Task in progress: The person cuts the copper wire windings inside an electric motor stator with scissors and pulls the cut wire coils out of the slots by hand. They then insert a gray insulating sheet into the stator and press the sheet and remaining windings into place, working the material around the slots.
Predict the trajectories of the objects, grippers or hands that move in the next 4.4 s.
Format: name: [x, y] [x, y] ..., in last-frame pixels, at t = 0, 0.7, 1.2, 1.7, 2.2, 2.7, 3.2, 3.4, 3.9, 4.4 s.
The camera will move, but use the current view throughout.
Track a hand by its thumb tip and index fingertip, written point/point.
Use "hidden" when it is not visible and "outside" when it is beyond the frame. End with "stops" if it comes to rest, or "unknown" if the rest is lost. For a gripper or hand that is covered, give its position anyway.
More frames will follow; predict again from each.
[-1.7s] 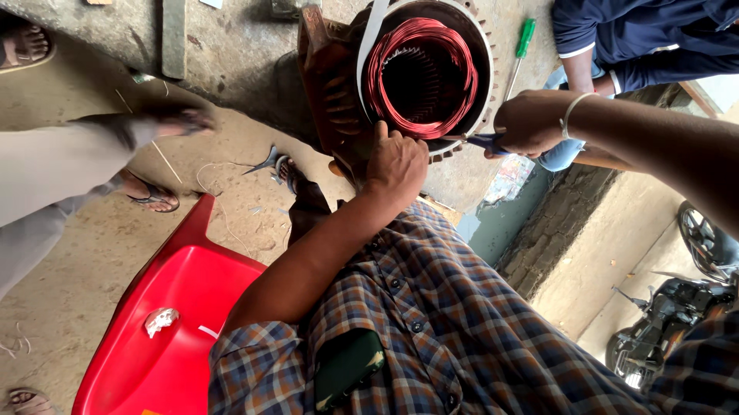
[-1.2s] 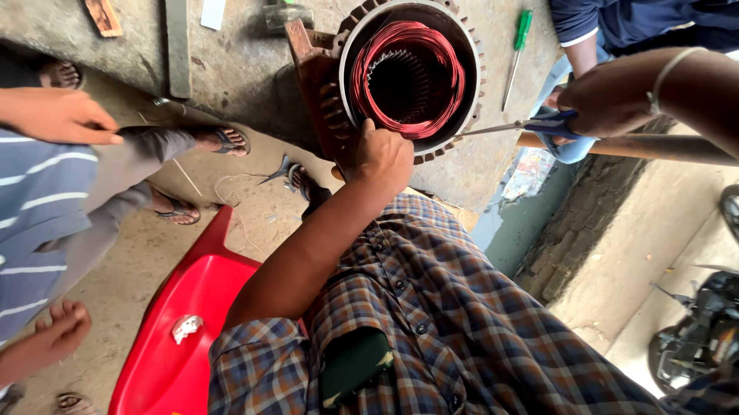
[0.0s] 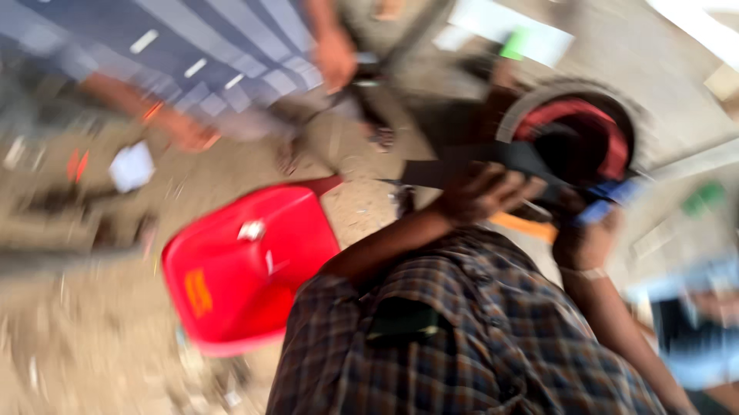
blue-handled scissors: [606, 202] [531, 150] [438, 181] [432, 162] [463, 156] [653, 246] [578, 255] stops
gray notched insulating sheet: [479, 167] [385, 117] [293, 140] [322, 149] [315, 155] [356, 112] [483, 42] [589, 95] [633, 107] [627, 136]
left hand: [506, 184]/[536, 175] [459, 147]/[461, 143] [367, 109]/[362, 123] [402, 128]/[398, 122] [401, 141]/[396, 134] [407, 172]/[392, 148] [480, 155]/[482, 128] [544, 196]/[547, 165] [614, 81]/[612, 77] [612, 92]/[618, 97]
right hand: [575, 196]/[589, 190] [508, 152]/[507, 137] [450, 210]/[437, 197] [439, 191]/[427, 184] [463, 196]/[448, 186] [627, 237]/[618, 234] [597, 239]/[614, 241] [587, 221]/[615, 200] [651, 145]/[665, 140] [630, 162]/[642, 169]

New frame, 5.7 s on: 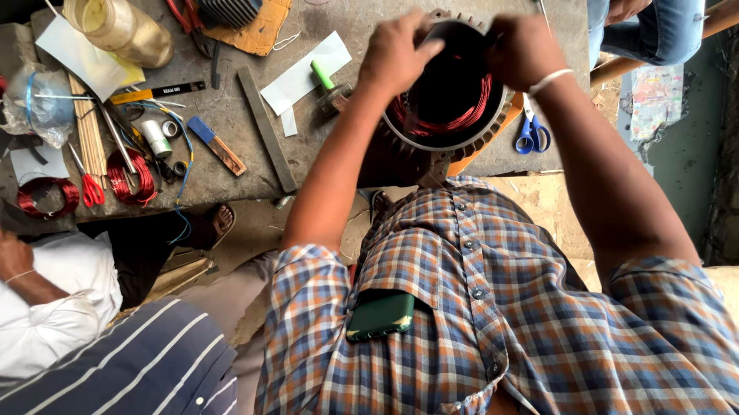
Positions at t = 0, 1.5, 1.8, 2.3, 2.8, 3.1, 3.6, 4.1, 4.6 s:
gray notched insulating sheet: [456, 37] [542, 67] [554, 77] [578, 63] [622, 94] [643, 84] [659, 90] [653, 96] [652, 104]
left hand: [439, 41]/[427, 28] [405, 87]/[406, 21] [437, 138]/[413, 116] outside outside outside [478, 6]/outside [443, 55]/[448, 46] [449, 43]/[448, 31]
right hand: [489, 46]/[491, 38] [541, 118]/[539, 115] [552, 128]/[550, 123] [571, 121]/[569, 116] [600, 150]/[599, 145] [611, 146]/[612, 142] [619, 154]/[619, 151] [619, 156]/[619, 153] [614, 163]/[616, 158]

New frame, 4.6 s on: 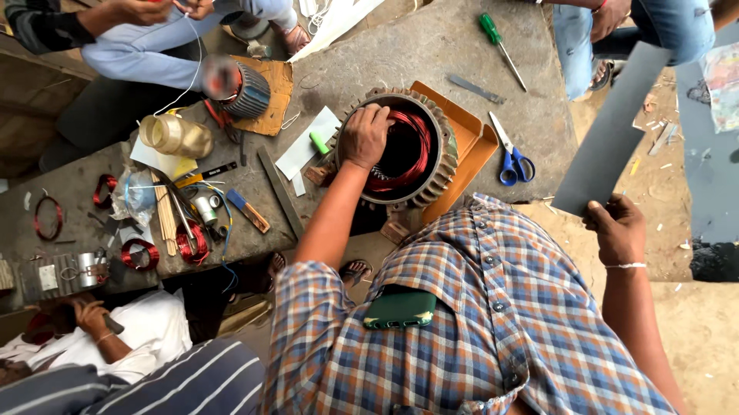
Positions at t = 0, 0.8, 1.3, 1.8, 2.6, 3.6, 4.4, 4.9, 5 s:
gray notched insulating sheet: [611, 130] [614, 145] [606, 153] [587, 144] [534, 128] [540, 122] [515, 155] [533, 171] [487, 146]
left hand: [396, 113]/[392, 105] [413, 99]/[390, 94] [454, 58]/[444, 28] [454, 69]/[452, 36] [404, 188]/[413, 179] [434, 140]/[427, 97] [394, 221]/[376, 167] [396, 215]/[387, 165] [403, 221]/[387, 184]
right hand: [586, 193]/[589, 186] [589, 200]/[591, 194] [596, 214]/[598, 206] [585, 204]/[589, 198] [553, 188]/[554, 180] [555, 183]/[559, 179] [527, 214]/[529, 208] [532, 244]/[536, 237] [516, 228]/[519, 220]

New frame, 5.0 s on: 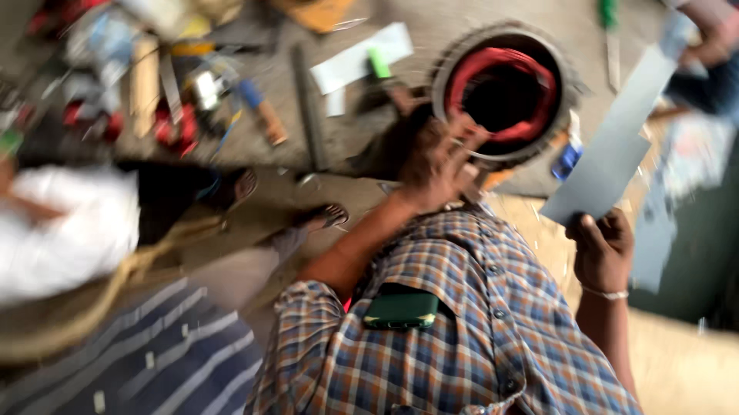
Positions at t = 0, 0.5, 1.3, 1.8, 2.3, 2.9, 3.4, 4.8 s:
gray notched insulating sheet: [614, 127] [350, 134] [284, 119] [301, 119] stops
white insulating paper sheet: [360, 58] [360, 58] [360, 58] [360, 58] [323, 12] [629, 60] [622, 79] [599, 38]
left hand: [473, 176]/[483, 130] [383, 178]/[369, 172] [284, 145]/[280, 138] [348, 92]/[331, 52] [305, 33]/[296, 25] [545, 42]/outside [466, 91]/[468, 50] [474, 102]/[500, 71]
right hand: [584, 219]/[590, 211] [473, 156]/[472, 135] [481, 140]/[499, 120] [494, 150]/[521, 133] [549, 183]/[600, 186] [650, 46]/[660, 31] [616, 38]/[609, 35] [573, 51]/[555, 37]

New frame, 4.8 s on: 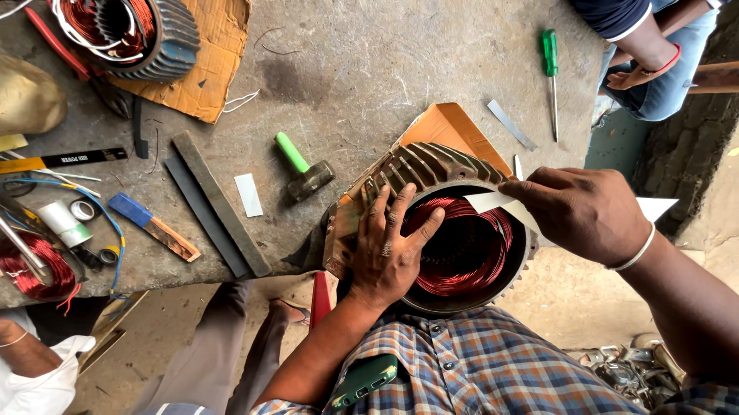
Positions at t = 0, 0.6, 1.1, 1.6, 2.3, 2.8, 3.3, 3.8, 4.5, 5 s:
white insulating paper sheet: [554, 213] [587, 229] [632, 219] [670, 212] [602, 307] [587, 219] [557, 215] [605, 190] [584, 198] [532, 198]
right hand: [524, 205]/[504, 188] [499, 208]/[484, 189] unknown

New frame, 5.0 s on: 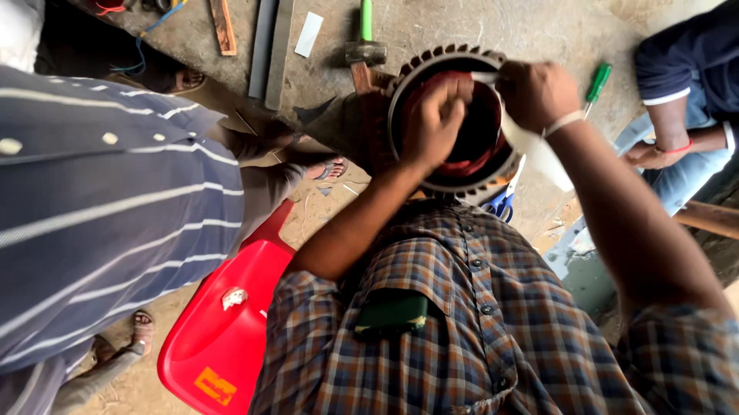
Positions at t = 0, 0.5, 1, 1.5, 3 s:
white insulating paper sheet: [531, 141] [532, 148] [562, 118] [570, 114] [502, 138]
left hand: [462, 101]/[471, 84] [493, 57]/[500, 41] [455, 95]/[459, 90] [456, 95]/[463, 89] [430, 68]/[435, 66]
right hand: [498, 86]/[503, 80] [523, 93]/[506, 75] [528, 84]/[525, 66] [528, 82]/[531, 73] [497, 87]/[495, 63]

